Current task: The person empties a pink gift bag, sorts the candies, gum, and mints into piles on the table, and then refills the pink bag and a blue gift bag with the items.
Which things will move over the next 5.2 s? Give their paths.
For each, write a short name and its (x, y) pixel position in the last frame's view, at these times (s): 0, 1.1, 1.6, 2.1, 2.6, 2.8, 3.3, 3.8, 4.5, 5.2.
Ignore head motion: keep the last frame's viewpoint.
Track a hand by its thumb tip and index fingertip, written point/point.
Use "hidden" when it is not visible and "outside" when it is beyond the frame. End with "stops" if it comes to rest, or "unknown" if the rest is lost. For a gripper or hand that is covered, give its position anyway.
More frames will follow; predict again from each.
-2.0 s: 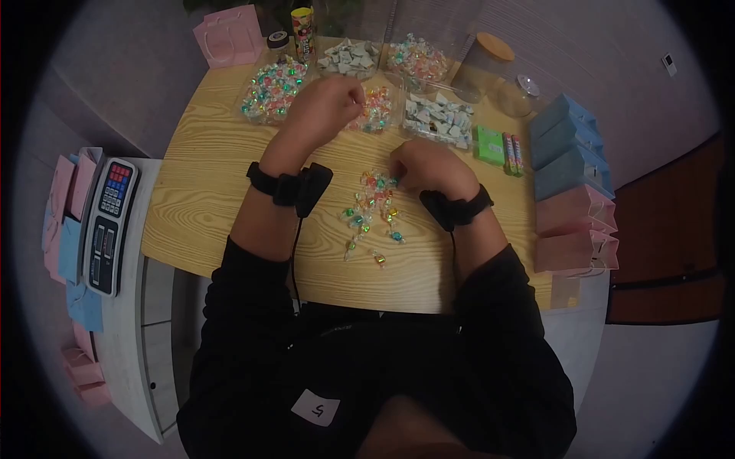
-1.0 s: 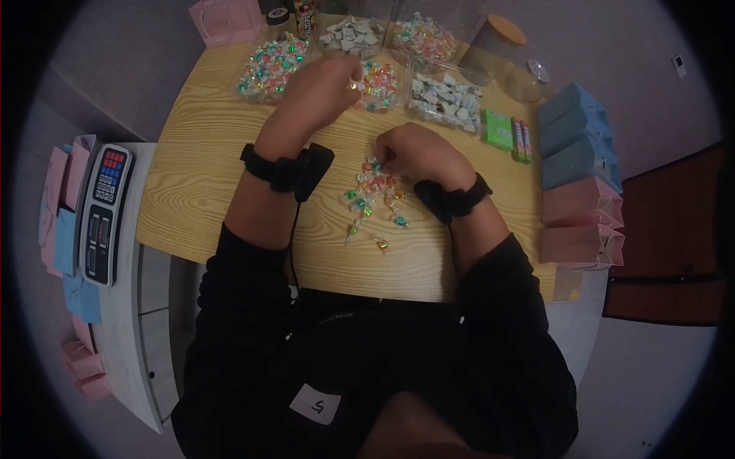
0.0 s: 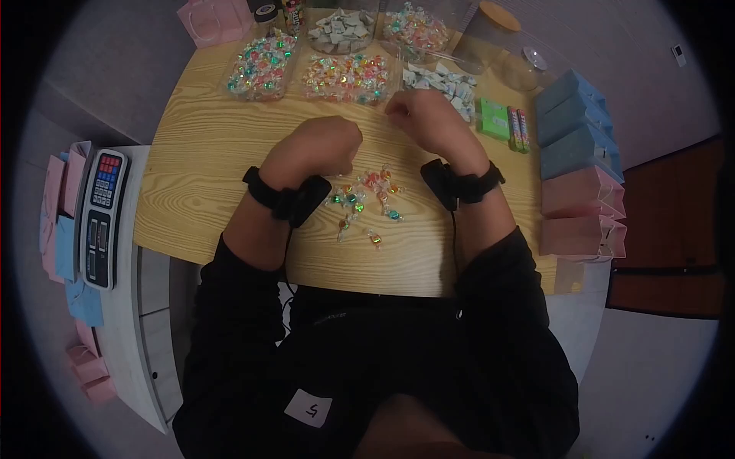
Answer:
left hand: (343, 164)/(338, 153) (333, 191)/(330, 180) (325, 75)/(315, 71) (337, 156)/(335, 142) (332, 96)/(323, 90) (342, 161)/(338, 153) (341, 186)/(339, 178) (334, 165)/(331, 160) (323, 97)/(321, 84) (345, 235)/(348, 212)
right hand: (394, 116)/(393, 110) (376, 91)/(380, 93) (387, 184)/(386, 169) (375, 124)/(381, 118) (377, 168)/(377, 158) (373, 107)/(374, 109) (402, 196)/(402, 179) (372, 124)/(378, 120) (331, 218)/(319, 217) (390, 204)/(375, 190)

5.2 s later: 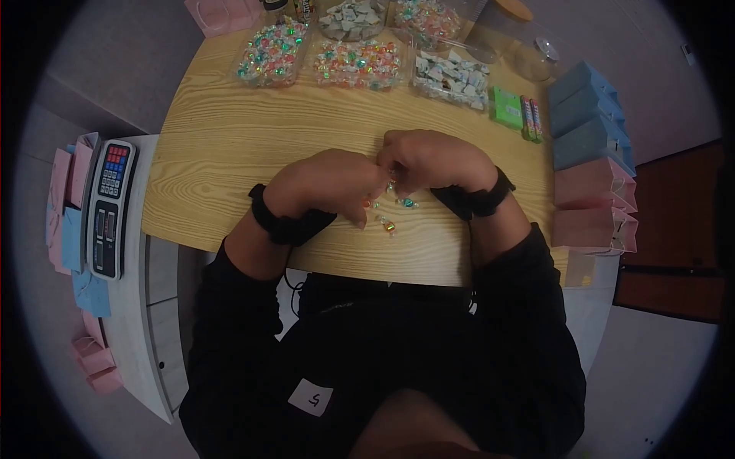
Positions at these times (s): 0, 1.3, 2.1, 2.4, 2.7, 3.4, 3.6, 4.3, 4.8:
pink paper gift bag: (595, 229) (595, 229) (595, 229) (595, 229) (595, 229) (595, 229) (595, 229) (597, 234) (534, 240)
teal wrapped candy: (408, 203) (402, 187) hidden hidden hidden hidden hidden hidden hidden
left hand: (358, 221)/(361, 198) (372, 160)/(376, 149) (349, 74)/(343, 80) (376, 159)/(375, 148) (381, 237)/(390, 223) (366, 102)/(360, 95) (379, 137)/(375, 125) (377, 147)/(375, 131) (377, 152)/(377, 132)
right hand: (404, 190)/(389, 176) (412, 191)/(408, 174) (395, 183)/(395, 168) (471, 114)/(464, 108) (443, 121)/(439, 111) (409, 72)/(408, 49) (413, 82)/(416, 56) (627, 265)/(629, 247) (564, 244)/(567, 241)

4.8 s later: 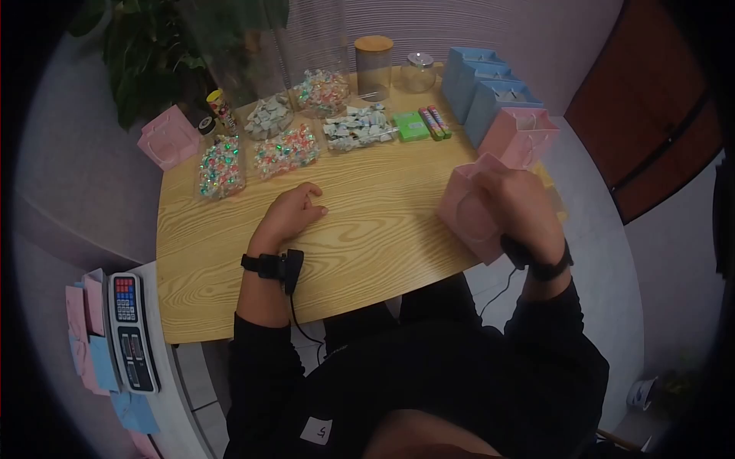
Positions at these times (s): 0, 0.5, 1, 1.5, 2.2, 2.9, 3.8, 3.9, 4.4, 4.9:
pink paper gift bag: (473, 209) (345, 183) (330, 193) (323, 183) (286, 189) (243, 198) (292, 183) (304, 199) (270, 177) (277, 177)
left hand: (323, 210)/(318, 196) (271, 159)/(308, 169) (300, 169)/(301, 167) (312, 140)/(303, 153) (275, 145)/(259, 153) (233, 153)/(217, 158) (273, 228)/(243, 177) (288, 229)/(244, 165) (249, 198)/(200, 142) (283, 196)/(268, 114)
right hand: (487, 193)/(489, 190) (357, 145)/(353, 149) (356, 161)/(354, 168) (356, 161)/(352, 153) (364, 153)/(357, 151) (361, 154)/(355, 154) (347, 219)/(333, 170) (344, 236)/(332, 174) (339, 223)/(330, 173) (340, 225)/(328, 203)

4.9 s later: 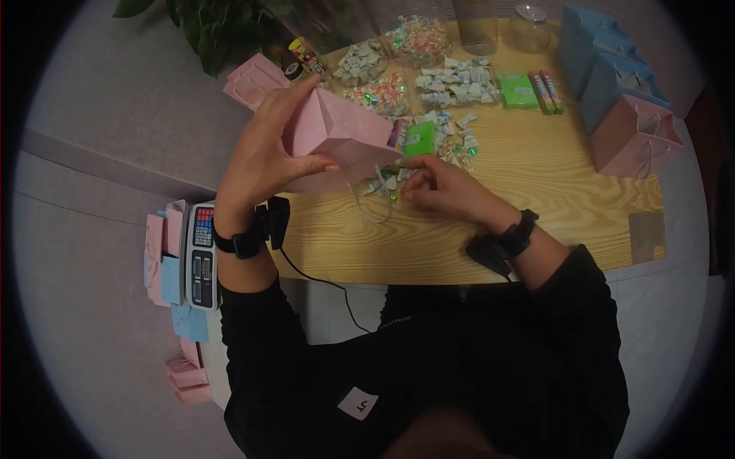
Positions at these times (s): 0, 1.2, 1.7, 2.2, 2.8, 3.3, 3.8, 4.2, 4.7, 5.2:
pink paper gift bag: (339, 140) (340, 226) (261, 198) (246, 142) (251, 119) (253, 110) (255, 99) (255, 95) (244, 106) (244, 106)
green Doublemint pack: (420, 139) (420, 139) (420, 139) (420, 139) (420, 139) (420, 139) (420, 139) (420, 139) (418, 155) (449, 130)
left hand: (335, 165)/(316, 77) (328, 259)/(317, 199) (257, 224)/(249, 198) (248, 161)/(240, 153) (225, 129)/(216, 126) (244, 116)/(236, 101) (247, 105)/(239, 91) (240, 95)/(232, 81) (400, 136)/(409, 128) (432, 145)/(431, 133)
right hand: (410, 196)/(405, 167) (394, 263)/(378, 196) (406, 255)/(397, 220) (407, 244)/(396, 216) (407, 240)/(395, 213) (409, 240)/(394, 214) (408, 240)/(396, 214) (408, 237)/(401, 216) (433, 174)/(420, 149) (452, 103)/(447, 99)

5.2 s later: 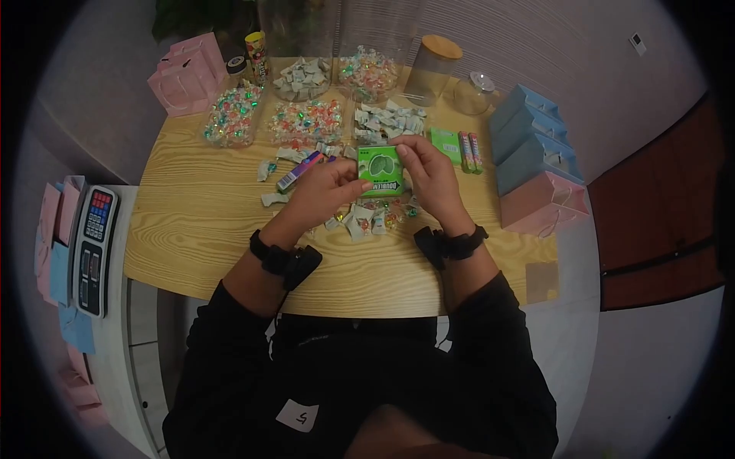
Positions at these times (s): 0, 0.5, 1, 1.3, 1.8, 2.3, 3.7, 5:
green Doublemint pack: (380, 171) (370, 184) (368, 177) (472, 125) (446, 143) stops
colorful candy stick pack: (299, 171) (299, 171) (299, 171) (299, 171) (299, 171) (299, 171) (358, 173) (374, 145)
left hand: (365, 183)/(364, 170) (357, 171)/(360, 176) (363, 193)/(363, 181) (338, 160)/(341, 155) (321, 149)/(323, 141) (292, 135)/(293, 128) (342, 186)/(346, 160) (354, 169)/(365, 145)
right hand: (398, 149)/(392, 143) (389, 164)/(383, 147) (382, 177)/(378, 158) (475, 129)/(486, 123) (456, 140)/(469, 134) (442, 161)/(448, 142) (380, 180)/(375, 168) (385, 151)/(388, 145)

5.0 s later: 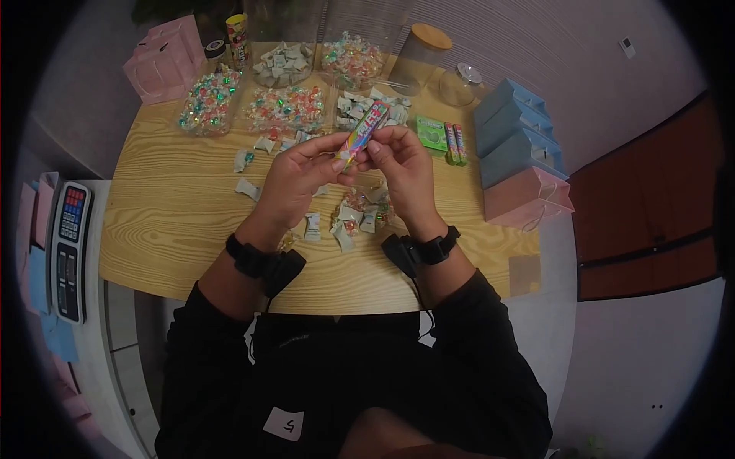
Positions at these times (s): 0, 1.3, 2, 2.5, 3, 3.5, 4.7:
colorful candy stick pack: (361, 135) (470, 121) (454, 133) stops
colorful candy stick pack: hidden hidden hidden (319, 167) (316, 168) (351, 164) (475, 127)
left hand: (340, 161)/(351, 135) (327, 152)/(334, 141) (326, 154)/(332, 146) (308, 161)/(304, 149) (306, 181)/(300, 164) (330, 176)/(327, 173) (329, 155)/(335, 148)
right hand: (372, 142)/(375, 135) (466, 125)/(473, 129) (457, 140)/(464, 137) (457, 142)/(464, 140) (455, 147)/(466, 142) (378, 178)/(377, 149) (478, 134)/(486, 134)

